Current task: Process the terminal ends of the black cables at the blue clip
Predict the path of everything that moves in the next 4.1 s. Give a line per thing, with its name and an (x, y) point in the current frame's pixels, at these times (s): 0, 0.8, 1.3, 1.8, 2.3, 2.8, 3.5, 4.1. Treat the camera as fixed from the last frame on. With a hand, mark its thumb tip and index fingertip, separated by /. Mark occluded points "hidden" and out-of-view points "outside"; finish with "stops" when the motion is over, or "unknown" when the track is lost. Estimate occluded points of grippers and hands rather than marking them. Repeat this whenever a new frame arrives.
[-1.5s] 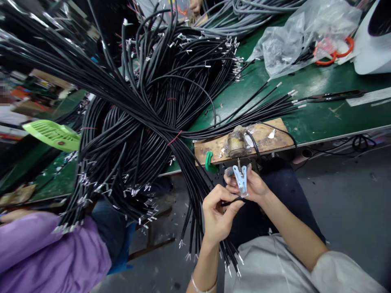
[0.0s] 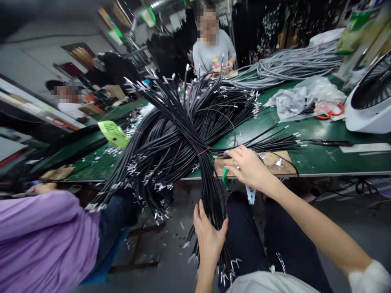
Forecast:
black cable bundle with red tie: (203, 151) (204, 138) (203, 165) (208, 152) (207, 154) stops
left hand: (222, 216)/(201, 200) (183, 205)/(179, 187) (195, 206)/(186, 187) (203, 209)/(218, 192) (256, 234)/(260, 232) (251, 232)/(264, 225) (241, 226)/(243, 220) (247, 225)/(251, 225)
right hand: (229, 167)/(227, 158) (288, 120)/(289, 120) (255, 246)/(247, 237) (222, 235)/(219, 227) (305, 267)/(279, 236) (268, 232)/(265, 227) (243, 218)/(244, 223) (251, 207)/(255, 220)

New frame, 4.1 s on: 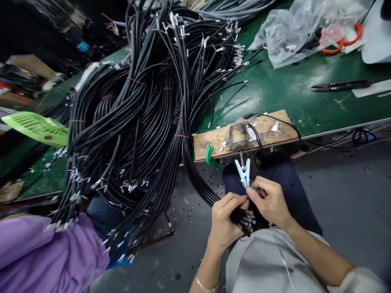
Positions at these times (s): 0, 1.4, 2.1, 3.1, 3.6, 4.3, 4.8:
left hand: (245, 206)/(250, 206) (242, 201)/(246, 207) (249, 202)/(252, 205) (242, 199)/(240, 200) (245, 193)/(246, 195) (247, 210)/(255, 203) (244, 206)/(246, 201)
right hand: (247, 187)/(253, 200) (253, 192)/(247, 187) (257, 195)/(254, 200) (250, 158)/(234, 172) (246, 157)/(232, 168) (251, 206)/(247, 206) (250, 194)/(251, 200)

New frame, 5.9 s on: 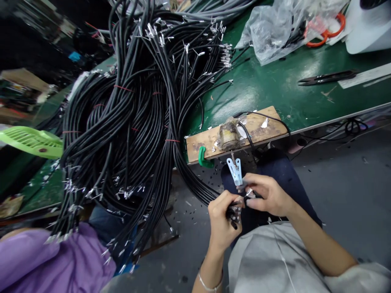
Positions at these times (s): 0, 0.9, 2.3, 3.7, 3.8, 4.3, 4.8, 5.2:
left hand: (237, 204)/(242, 210) (240, 202)/(240, 205) (236, 198)/(240, 207) (237, 199)/(239, 217) (238, 199)/(241, 213) (245, 202)/(245, 204) (247, 204)/(249, 204) (244, 199)/(244, 200)
right hand: (244, 198)/(240, 189) (241, 180)/(245, 183) (249, 204)/(250, 209) (243, 198)/(244, 196) (244, 192)/(245, 192) (249, 185)/(252, 188) (251, 198)/(251, 196) (255, 193)/(260, 185)

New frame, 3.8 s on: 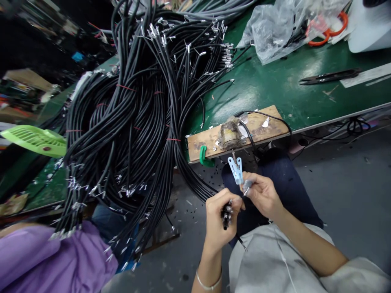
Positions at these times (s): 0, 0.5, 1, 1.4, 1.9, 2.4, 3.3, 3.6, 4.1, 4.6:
left hand: (239, 198)/(242, 212) (246, 201)/(247, 203) (249, 203)/(250, 203) (245, 198)/(246, 199) (246, 196)/(247, 194) (237, 193)/(239, 203) (235, 193)/(234, 198) (240, 189)/(241, 193) (242, 195)/(243, 197) (242, 202)/(244, 200)
right hand: (246, 190)/(246, 191) (251, 184)/(253, 187) (253, 197)/(253, 195) (256, 192)/(261, 184) (254, 189)/(252, 180) (243, 192)/(241, 197) (234, 159)/(230, 175) (239, 158)/(228, 172) (252, 160)/(239, 172) (244, 195)/(242, 198)

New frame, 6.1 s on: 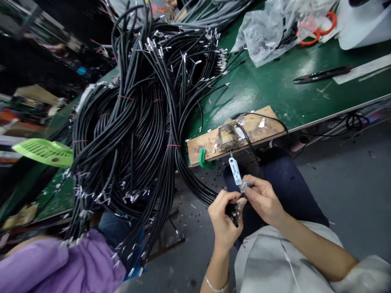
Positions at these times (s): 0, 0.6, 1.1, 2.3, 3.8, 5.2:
left hand: (242, 198)/(241, 202) (239, 202)/(239, 220) (232, 195)/(235, 212) (235, 198)/(237, 201) (241, 204)/(243, 207) (240, 202)/(242, 199)
right hand: (243, 188)/(245, 192) (243, 202)/(235, 192) (242, 197)/(238, 198) (231, 160)/(231, 174) (243, 175)/(244, 188) (256, 178)/(257, 183)

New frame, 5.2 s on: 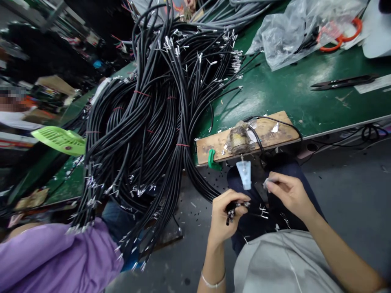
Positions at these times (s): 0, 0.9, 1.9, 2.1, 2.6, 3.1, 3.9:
left hand: (249, 207)/(250, 204) (252, 206)/(252, 209) (251, 199)/(257, 205) (254, 200)/(255, 204) (251, 200)/(252, 204) (250, 197)/(252, 210) (251, 204)/(249, 210)
right hand: (265, 184)/(266, 189) (253, 193)/(255, 196) (261, 192)/(256, 194) (281, 175)/(277, 179) (259, 192)/(256, 198) (251, 196)/(249, 193) (250, 178)/(259, 186)

